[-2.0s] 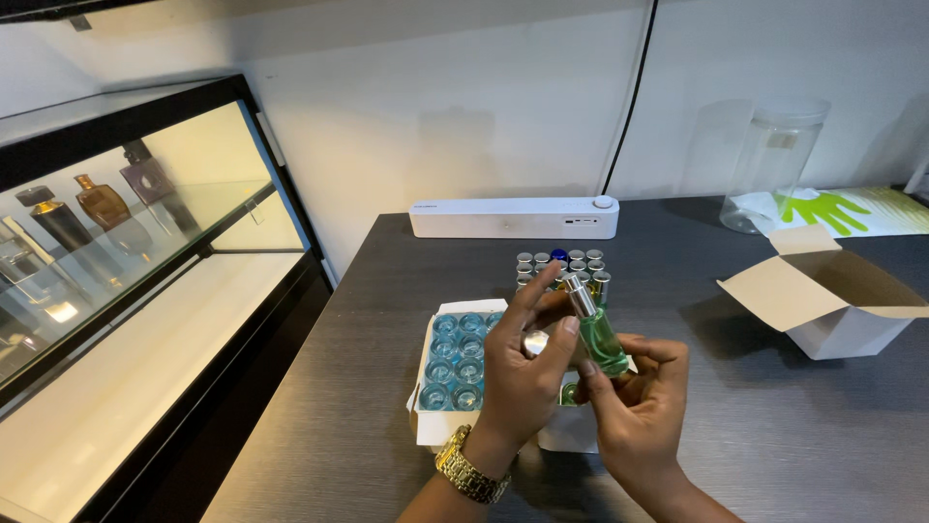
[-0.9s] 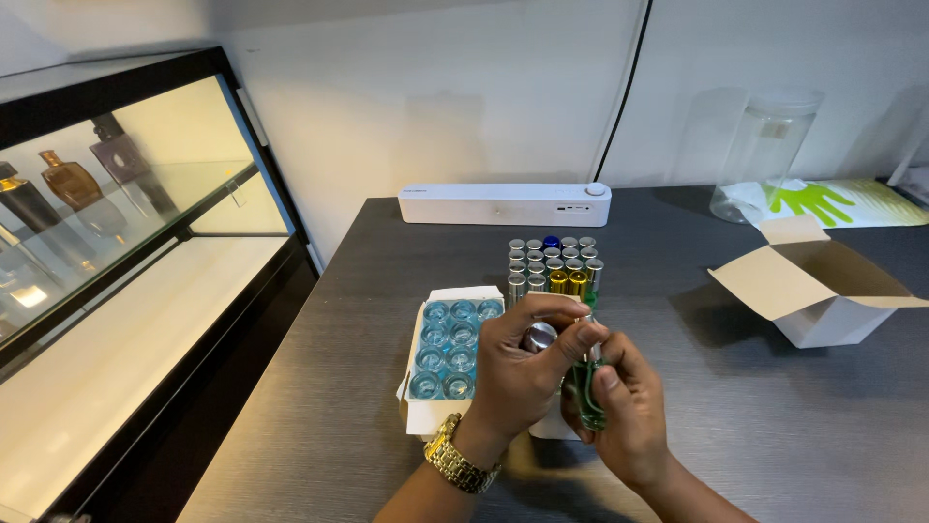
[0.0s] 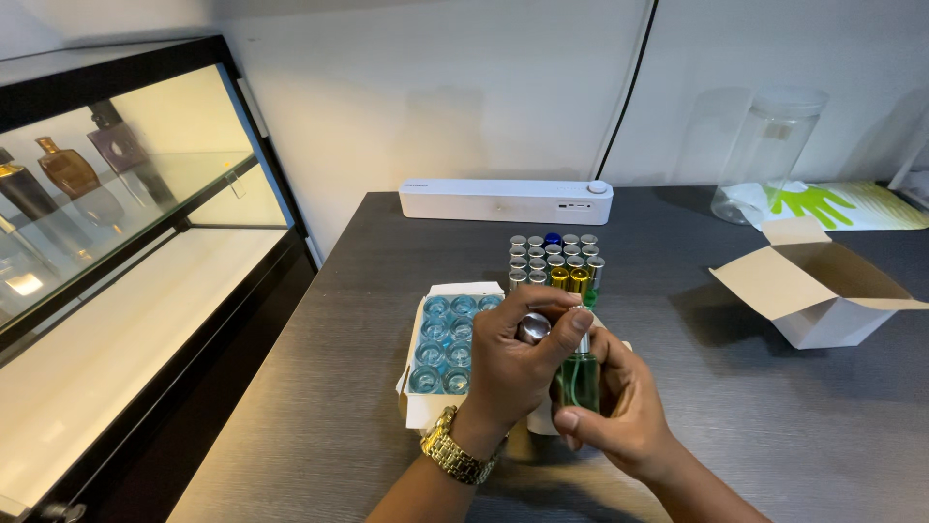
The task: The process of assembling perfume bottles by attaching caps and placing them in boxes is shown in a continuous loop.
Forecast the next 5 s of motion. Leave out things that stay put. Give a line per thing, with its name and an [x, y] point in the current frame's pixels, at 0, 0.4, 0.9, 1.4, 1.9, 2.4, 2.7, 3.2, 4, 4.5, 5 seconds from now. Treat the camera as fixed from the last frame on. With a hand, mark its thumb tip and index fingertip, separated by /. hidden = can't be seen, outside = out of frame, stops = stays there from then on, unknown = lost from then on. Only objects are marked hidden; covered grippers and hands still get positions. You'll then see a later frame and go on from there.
green glass perfume bottle with silver sprayer: [579, 378] [595, 401] [581, 369] [591, 379] [600, 413] [584, 372] [581, 372] [597, 407] [569, 358] [582, 361] [602, 405]
silver bottle cap: [533, 328] [551, 343] [533, 324] [546, 330] [552, 338] [533, 321] [531, 317] [546, 333] [501, 307] [521, 314] [549, 335]
left hand: [587, 319]/[578, 304] [604, 339]/[600, 327] [583, 314]/[574, 307] [592, 317]/[591, 313] [600, 326]/[601, 321] [575, 308]/[572, 302] [589, 312]/[577, 303] [600, 329]/[604, 325] [542, 282]/[549, 285] [568, 299]/[572, 291] [603, 333]/[609, 327]
right hand: [553, 413]/[574, 380] [628, 352]/[576, 369] [540, 401]/[548, 325] [563, 399]/[557, 425] [587, 395]/[574, 423] [538, 411]/[586, 417] [538, 405]/[571, 417] [629, 360]/[565, 317] [568, 408]/[534, 385] [559, 399]/[563, 391] [637, 359]/[572, 434]

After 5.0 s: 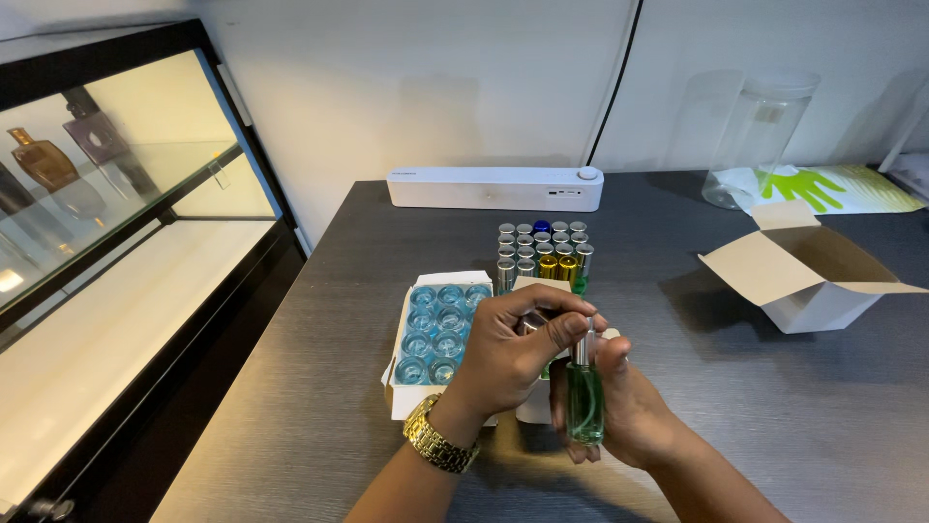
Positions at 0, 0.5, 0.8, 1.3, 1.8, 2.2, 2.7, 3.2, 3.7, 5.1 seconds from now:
green glass perfume bottle with silver sprayer: [585, 392] [574, 367] [559, 381] [566, 382] [569, 358] [575, 363] [586, 389] [572, 363] [558, 357] [568, 339]
silver bottle cap: [531, 323] [520, 316] [522, 319] [530, 336] [507, 318] [534, 334] [538, 351] [504, 321] [514, 324] [503, 319]
left hand: [585, 320]/[591, 314] [570, 308]/[577, 301] [575, 316]/[581, 306] [588, 335]/[593, 325] [559, 302]/[569, 290] [588, 332]/[590, 300] [601, 350]/[609, 327] [551, 302]/[567, 283] [566, 315]/[576, 284] [547, 298]/[556, 268]
right hand: [620, 345]/[557, 421] [542, 408]/[550, 413] [575, 353]/[537, 390] [587, 339]/[541, 348] [585, 341]/[545, 342] [595, 345]/[558, 321] [615, 328]/[573, 378] [594, 336]/[556, 333] [584, 349]/[548, 314] [564, 361]/[564, 341]

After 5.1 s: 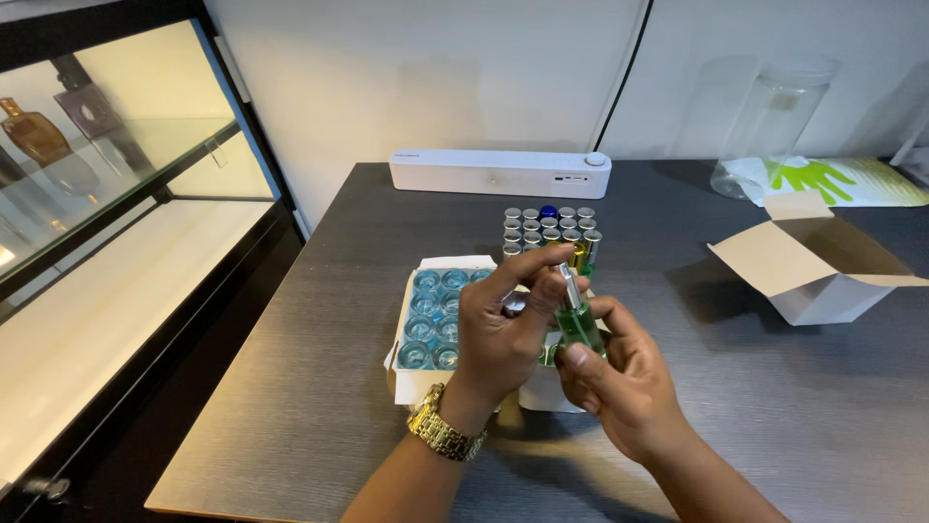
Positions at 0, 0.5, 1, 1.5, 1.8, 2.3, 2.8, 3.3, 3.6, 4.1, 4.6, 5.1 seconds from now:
green glass perfume bottle with silver sprayer: [579, 325] [598, 365] [582, 342] [581, 331] [557, 325] [589, 365] [578, 342] [589, 345] [601, 339] [599, 342] [585, 353] [601, 343]
silver bottle cap: [514, 304] [542, 321] [525, 312] [512, 304] [486, 302] [535, 323] [519, 316] [513, 307] [518, 307] [517, 309] [521, 320] [517, 321]
left hand: [561, 283]/[570, 252] [598, 316]/[607, 283] [577, 296]/[585, 272] [558, 274]/[565, 257] [526, 265]/[537, 244] [579, 304]/[592, 293] [558, 284]/[572, 277] [566, 288]/[564, 279] [569, 288]/[570, 274] [575, 301]/[566, 280] [556, 293]/[572, 278] [553, 294]/[568, 279]
right hand: [573, 349]/[573, 328] [632, 312]/[569, 334] [565, 366]/[566, 369] [567, 348]/[555, 331] [637, 339]/[612, 395] [634, 329]/[567, 316] [558, 355]/[560, 336] [561, 347]/[588, 310] [573, 343]/[610, 312] [593, 362]/[610, 321] [561, 360]/[598, 337] [595, 361]/[616, 320]

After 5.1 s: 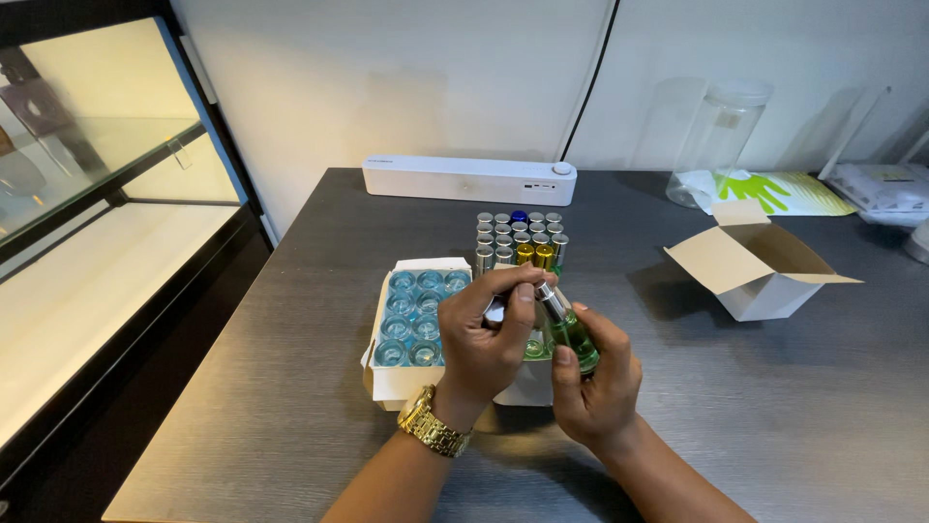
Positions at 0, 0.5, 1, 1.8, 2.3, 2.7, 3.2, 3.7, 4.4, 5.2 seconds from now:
green glass perfume bottle with silver sprayer: [570, 334] [569, 335] [572, 337] [558, 310] [564, 354] [572, 368] [548, 316] [561, 326] stops
silver bottle cap: [493, 312] [498, 311] [506, 315] [485, 300] [509, 313] [514, 320] [472, 293] [458, 276] [513, 280] [532, 293]
left hand: [527, 287]/[540, 273] [529, 288]/[539, 274] [549, 299]/[546, 270] [536, 286]/[518, 255] [562, 309]/[559, 281] [568, 314]/[570, 288] [521, 271]/[513, 253] [440, 263]/[450, 244] [529, 297]/[521, 250] [537, 299]/[533, 250]
right hand: [565, 352]/[584, 314] [586, 350]/[573, 310] [596, 315]/[554, 342] [552, 340]/[577, 318] [574, 333]/[578, 357] [584, 341]/[561, 378] [540, 356]/[532, 326] [570, 350]/[558, 327] [559, 351]/[557, 325] [570, 350]/[556, 332]

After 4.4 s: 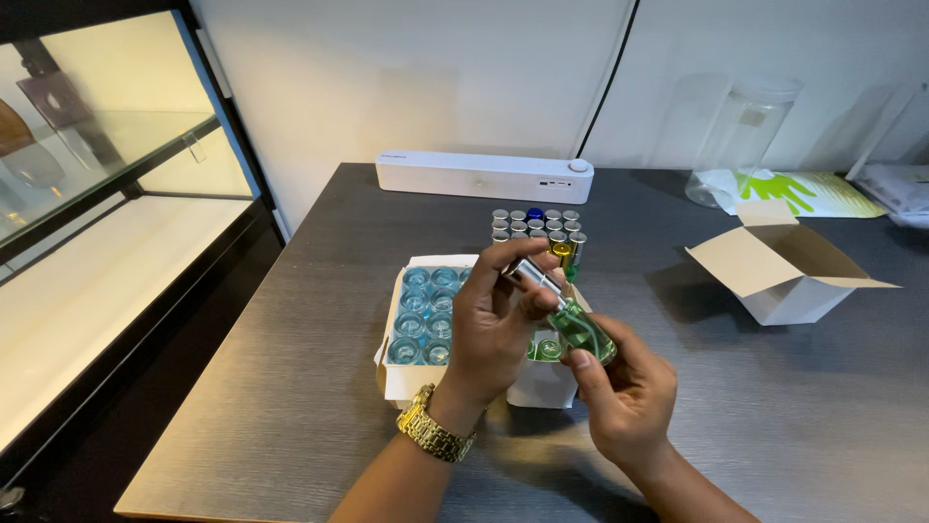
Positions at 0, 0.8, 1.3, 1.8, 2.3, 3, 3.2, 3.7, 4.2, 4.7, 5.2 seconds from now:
green glass perfume bottle with silver sprayer: [579, 328] [582, 334] [584, 343] [572, 358] [590, 329] [563, 354] [567, 344] [589, 328] [572, 335] [568, 359] [594, 341]
silver bottle cap: [534, 279] [554, 292] [566, 298] [545, 326] [562, 287] [539, 322] [532, 310] [555, 284] [539, 295] [528, 320] [568, 292]
left hand: [551, 297]/[543, 247] [559, 299]/[556, 247] [544, 292]/[558, 270] [538, 296]/[519, 302] [506, 273]/[517, 300] [527, 290]/[544, 292] [466, 279]/[511, 243] [584, 341]/[514, 221] [606, 342]/[539, 262] [498, 272]/[521, 289] [633, 395]/[553, 235]
right hand: [579, 353]/[576, 326] [590, 353]/[575, 333] [610, 353]/[562, 371] [598, 359]/[560, 393] [598, 347]/[577, 338] [565, 367]/[552, 358] [567, 362]/[561, 341] [578, 355]/[599, 325] [565, 366]/[597, 343] [552, 385]/[589, 360] [577, 367]/[629, 343]

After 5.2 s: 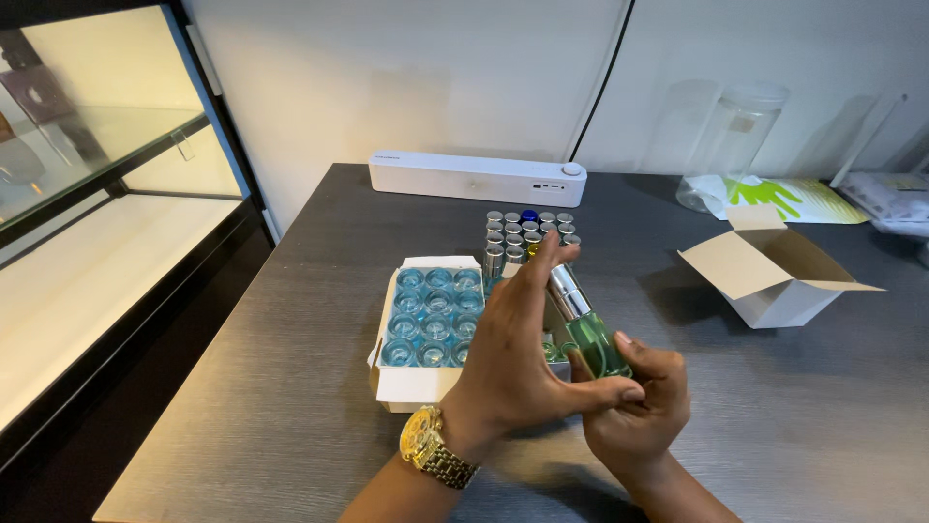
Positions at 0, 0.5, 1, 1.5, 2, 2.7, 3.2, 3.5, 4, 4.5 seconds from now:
green glass perfume bottle with silver sprayer: [592, 341] [589, 354] [561, 368] [601, 344] [594, 332] [570, 356] [592, 341] [584, 343] [582, 350] [595, 346]
silver bottle cap: [566, 292] [564, 315] [527, 332] [564, 297] [557, 289] [530, 316] [559, 295] [547, 306] [546, 309] [557, 303]
left hand: [633, 395]/[553, 234] [617, 366]/[572, 281] [498, 287]/[510, 275] [520, 283]/[521, 273] [629, 376]/[554, 254] [508, 280]/[508, 309] [633, 393]/[555, 252] [607, 348]/[540, 271] [497, 278]/[512, 246] [635, 391]/[563, 266]
right hand: [573, 369]/[626, 344] [584, 371]/[621, 362] [554, 394]/[582, 380] [591, 363]/[633, 344] [581, 366]/[639, 345] [556, 384]/[608, 363] [575, 367]/[629, 355] [572, 374]/[624, 365] [568, 374]/[617, 367] [585, 370]/[656, 368]

